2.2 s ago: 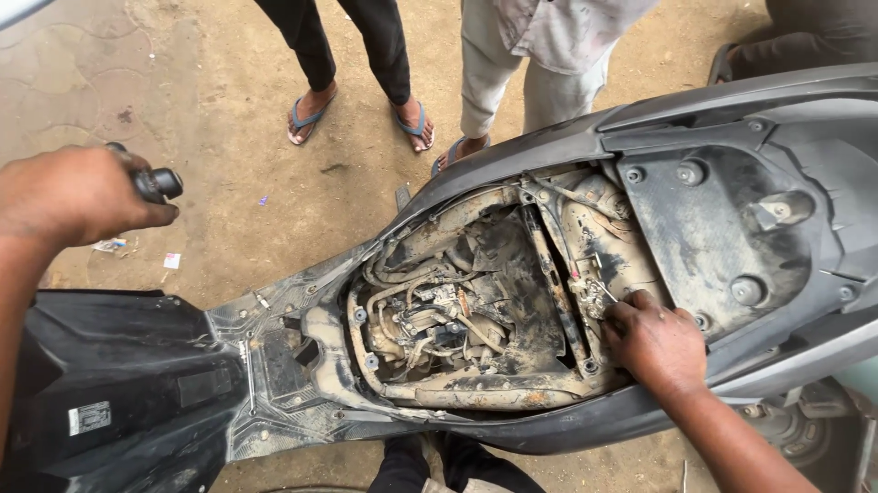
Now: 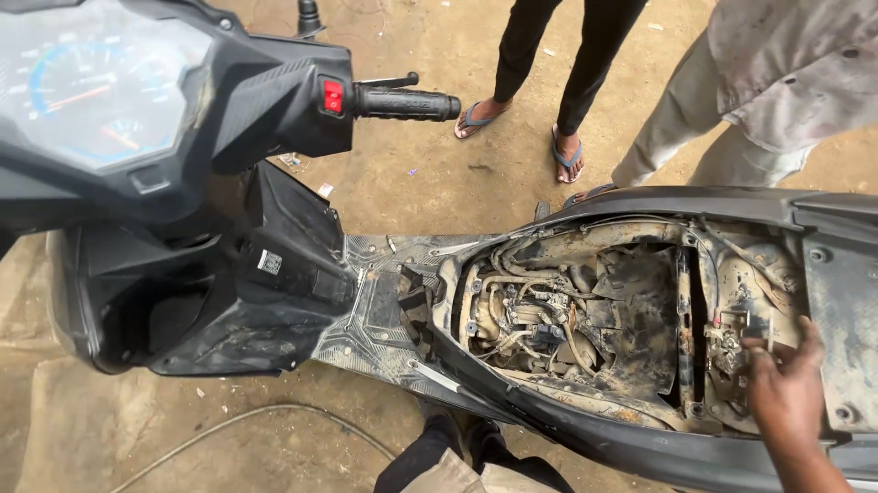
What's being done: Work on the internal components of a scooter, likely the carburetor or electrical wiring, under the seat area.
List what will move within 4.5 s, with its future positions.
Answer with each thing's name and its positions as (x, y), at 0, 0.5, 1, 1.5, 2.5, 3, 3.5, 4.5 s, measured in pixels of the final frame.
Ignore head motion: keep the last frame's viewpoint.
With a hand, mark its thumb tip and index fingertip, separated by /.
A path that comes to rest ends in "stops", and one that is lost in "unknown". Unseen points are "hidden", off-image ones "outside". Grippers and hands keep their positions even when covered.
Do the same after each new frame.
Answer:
small screwdriver with yellow handle: (771, 344) (447, 144) (361, 92) (356, 90) hidden hidden hidden (309, 196)
right hand: (750, 346)/(764, 316) (428, 153)/(434, 142) (340, 132)/(352, 92) (345, 114)/(344, 79) unknown

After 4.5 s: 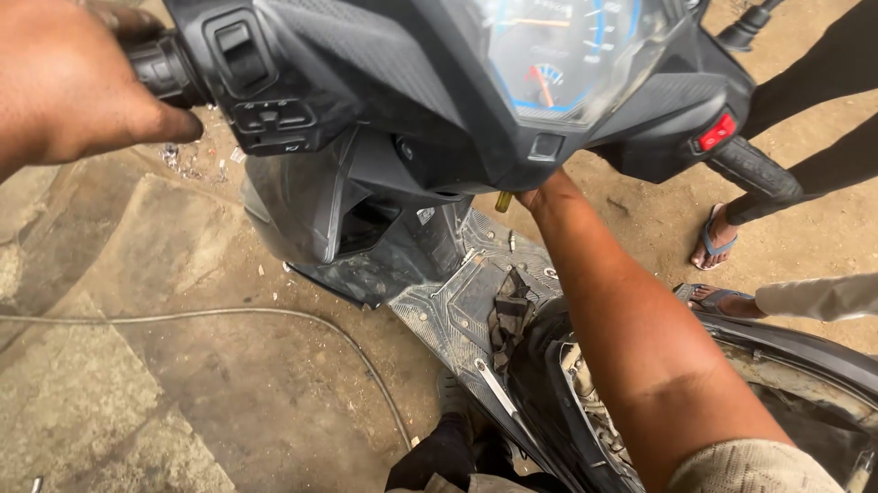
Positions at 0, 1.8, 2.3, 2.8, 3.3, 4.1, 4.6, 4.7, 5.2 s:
small screwdriver with yellow handle: (506, 199) outside outside (659, 404) (674, 373) (652, 401) (630, 421) (622, 429) (680, 460)
left hand: (187, 150)/(136, 52) (542, 406)/(558, 398) (685, 355)/(728, 329) (676, 334)/(719, 323) (678, 335)/(724, 323) (587, 361)/(593, 346) (599, 390)/(610, 390) (601, 383)/(612, 380) (604, 378)/(618, 370)
right hand: (497, 150)/(483, 156) outside outside (653, 414)/(661, 422) (665, 370)/(667, 372) (658, 402)/(661, 410) (615, 413)/(619, 423) (612, 428)/(614, 439) (659, 452)/(663, 459)

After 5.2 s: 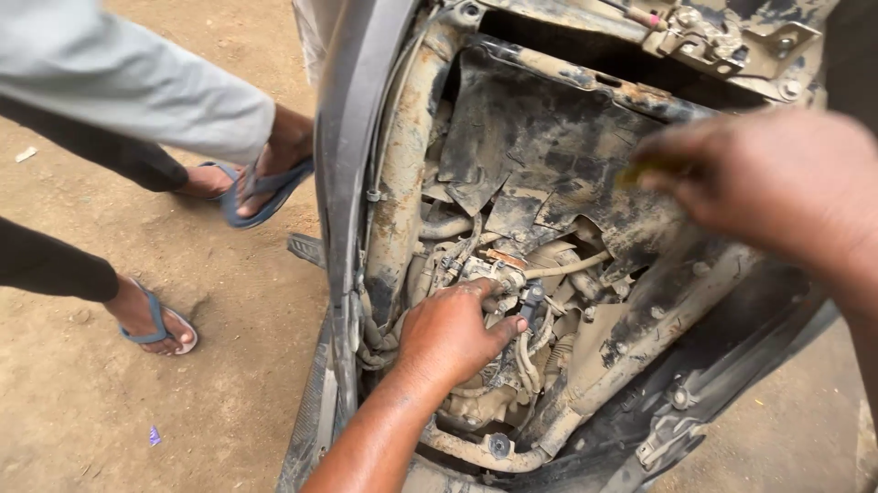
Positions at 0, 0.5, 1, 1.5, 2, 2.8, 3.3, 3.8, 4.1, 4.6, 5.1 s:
small screwdriver with yellow handle: (634, 175) (575, 152) (569, 182) (507, 251) (530, 186) (510, 226) (510, 230) (523, 234) (554, 257) (555, 264) (557, 269)
left hand: (523, 326)/(490, 286) (524, 323)/(489, 285) (528, 331)/(491, 286) (498, 337)/(474, 293) (497, 331)/(473, 299) stops
right hand: (637, 217)/(635, 199) (588, 164)/(580, 147) (577, 178)/(580, 166) (532, 260)/(525, 255) (518, 214)/(521, 202) (528, 228)/(516, 220) (527, 232)/(517, 221) (546, 235)/(526, 226) (575, 264)/(552, 243) (595, 274)/(562, 255) (609, 276)/(562, 260)

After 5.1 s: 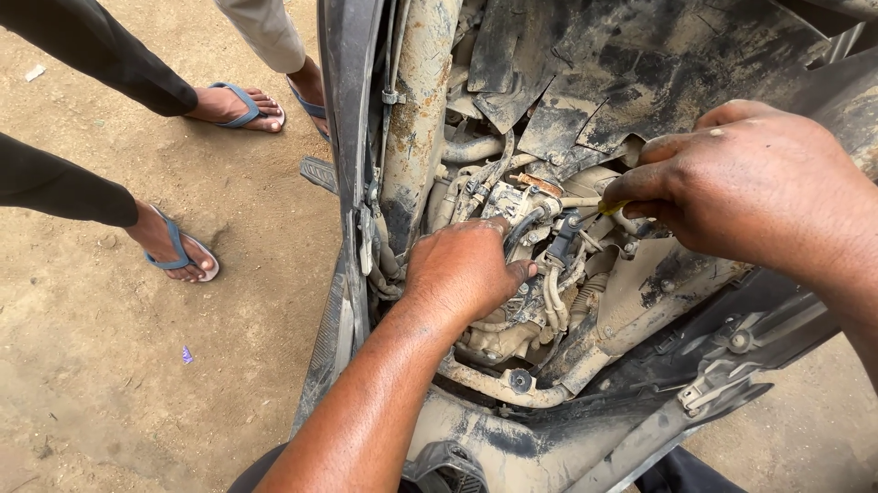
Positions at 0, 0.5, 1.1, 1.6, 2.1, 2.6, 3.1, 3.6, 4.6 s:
small screwdriver with yellow handle: (606, 210) (593, 218) hidden hidden hidden (569, 195) (477, 151) (464, 134) (455, 171)
left hand: (535, 274)/(500, 245) (558, 243)/(548, 208) (575, 224)/(587, 204) (571, 220)/(579, 217) (567, 218)/(582, 204) (493, 191)/(501, 163) (466, 86)/(408, 21) (425, 57)/outside (440, 41)/(432, 33)
right hand: (669, 218)/(614, 199) (637, 224)/(614, 205) (590, 206)/(620, 189) (605, 223)/(590, 208) (598, 208)/(598, 189) (573, 207)/(561, 181) (478, 181)/(477, 162) (486, 134)/(489, 114) (471, 169)/(472, 152)

